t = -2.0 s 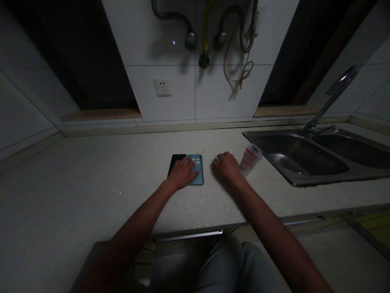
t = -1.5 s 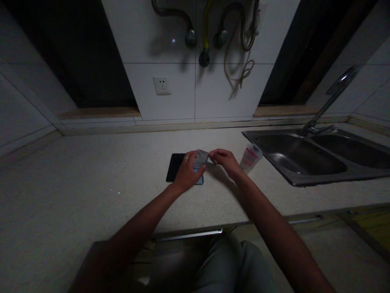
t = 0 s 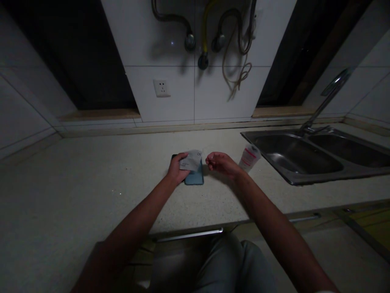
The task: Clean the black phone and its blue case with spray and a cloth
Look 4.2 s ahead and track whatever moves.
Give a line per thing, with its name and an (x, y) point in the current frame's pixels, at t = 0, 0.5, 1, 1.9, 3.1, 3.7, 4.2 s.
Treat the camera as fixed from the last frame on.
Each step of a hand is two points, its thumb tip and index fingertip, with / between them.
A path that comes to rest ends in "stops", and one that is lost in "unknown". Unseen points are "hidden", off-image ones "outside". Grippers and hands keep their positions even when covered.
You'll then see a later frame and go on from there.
light grey cleaning cloth: (191, 161) (192, 162) (194, 165) (198, 176) (203, 190) (208, 180) (207, 176)
white and pink cleaner bottle: (250, 158) (250, 158) (236, 157) (218, 156) (217, 161) (222, 161) (227, 160)
clear bottle cap: (243, 171) (243, 171) (229, 170) (208, 168) (208, 176) (213, 180) (216, 177)
left hand: (188, 155)/(190, 152) (189, 156)/(193, 151) (189, 159)/(193, 150) (206, 163)/(204, 160) (220, 179)/(217, 172) (217, 187)/(220, 179) (218, 183)/(218, 172)
right hand: (209, 158)/(209, 161) (216, 163)/(216, 166) unknown

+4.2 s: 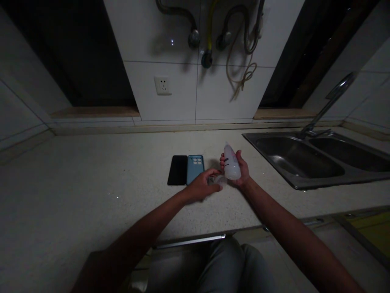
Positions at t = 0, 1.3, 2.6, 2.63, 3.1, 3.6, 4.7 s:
light grey cleaning cloth: (211, 180) (210, 170) (207, 165) (206, 165) (208, 168) (209, 174) (210, 176)
white and pink cleaner bottle: (232, 163) (229, 164) (231, 157) (232, 156) (231, 154) (226, 156) (225, 159)
clear bottle cap: (221, 181) (216, 169) stops
left hand: (223, 188)/(223, 176) (209, 172)/(202, 171) (199, 164)/(199, 159) (198, 165)/(198, 160) (206, 170)/(205, 164) (209, 177)/(210, 168) (209, 181)/(212, 170)
right hand: (237, 148)/(224, 155) (236, 150)/(223, 156) (239, 148)/(232, 148) (241, 148)/(233, 147) (230, 154)/(231, 149) (222, 162)/(224, 153) (223, 160)/(223, 154)

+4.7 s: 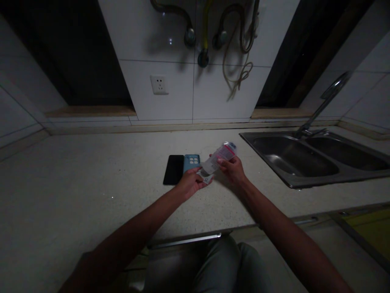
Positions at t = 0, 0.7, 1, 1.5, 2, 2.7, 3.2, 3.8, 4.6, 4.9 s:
light grey cleaning cloth: (205, 175) (207, 180) (208, 182) (207, 190) (208, 182) (204, 172) (202, 170) (205, 173) (213, 171) (212, 171)
white and pink cleaner bottle: (220, 158) (226, 155) (224, 156) (222, 160) (233, 152) (237, 153) stops
clear bottle cap: (210, 169) (210, 169) (210, 169) (210, 170) (221, 164) (231, 163) stops
blue phone case: (191, 164) (191, 164) (191, 164) (191, 164) (191, 164) (191, 164) (191, 164) (191, 164) (191, 164) (195, 173)
left hand: (205, 181)/(208, 169) (205, 183)/(212, 171) (205, 185)/(210, 173) (205, 188)/(213, 175) (203, 184)/(209, 165) (202, 177)/(201, 157) (205, 173)/(203, 158) (204, 175)/(204, 159) (189, 169)/(188, 166) (187, 169)/(187, 165)
right hand: (217, 160)/(218, 154) (229, 151)/(227, 149) (218, 159)/(221, 153) (214, 164)/(217, 159) (224, 154)/(231, 150) (237, 150)/(247, 145) (205, 175)/(203, 167) (207, 171)/(206, 172) (215, 161)/(217, 167) (215, 162)/(216, 167)

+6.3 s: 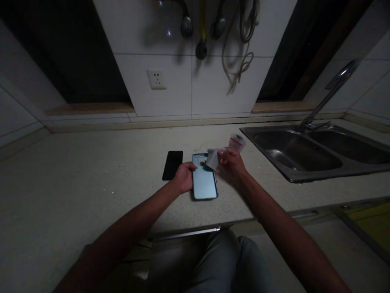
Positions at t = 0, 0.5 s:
light grey cleaning cloth: (213, 160) (198, 163)
left hand: (198, 167)/(205, 164) (198, 157)/(206, 161)
right hand: (218, 151)/(221, 156) (202, 170)/(194, 165)

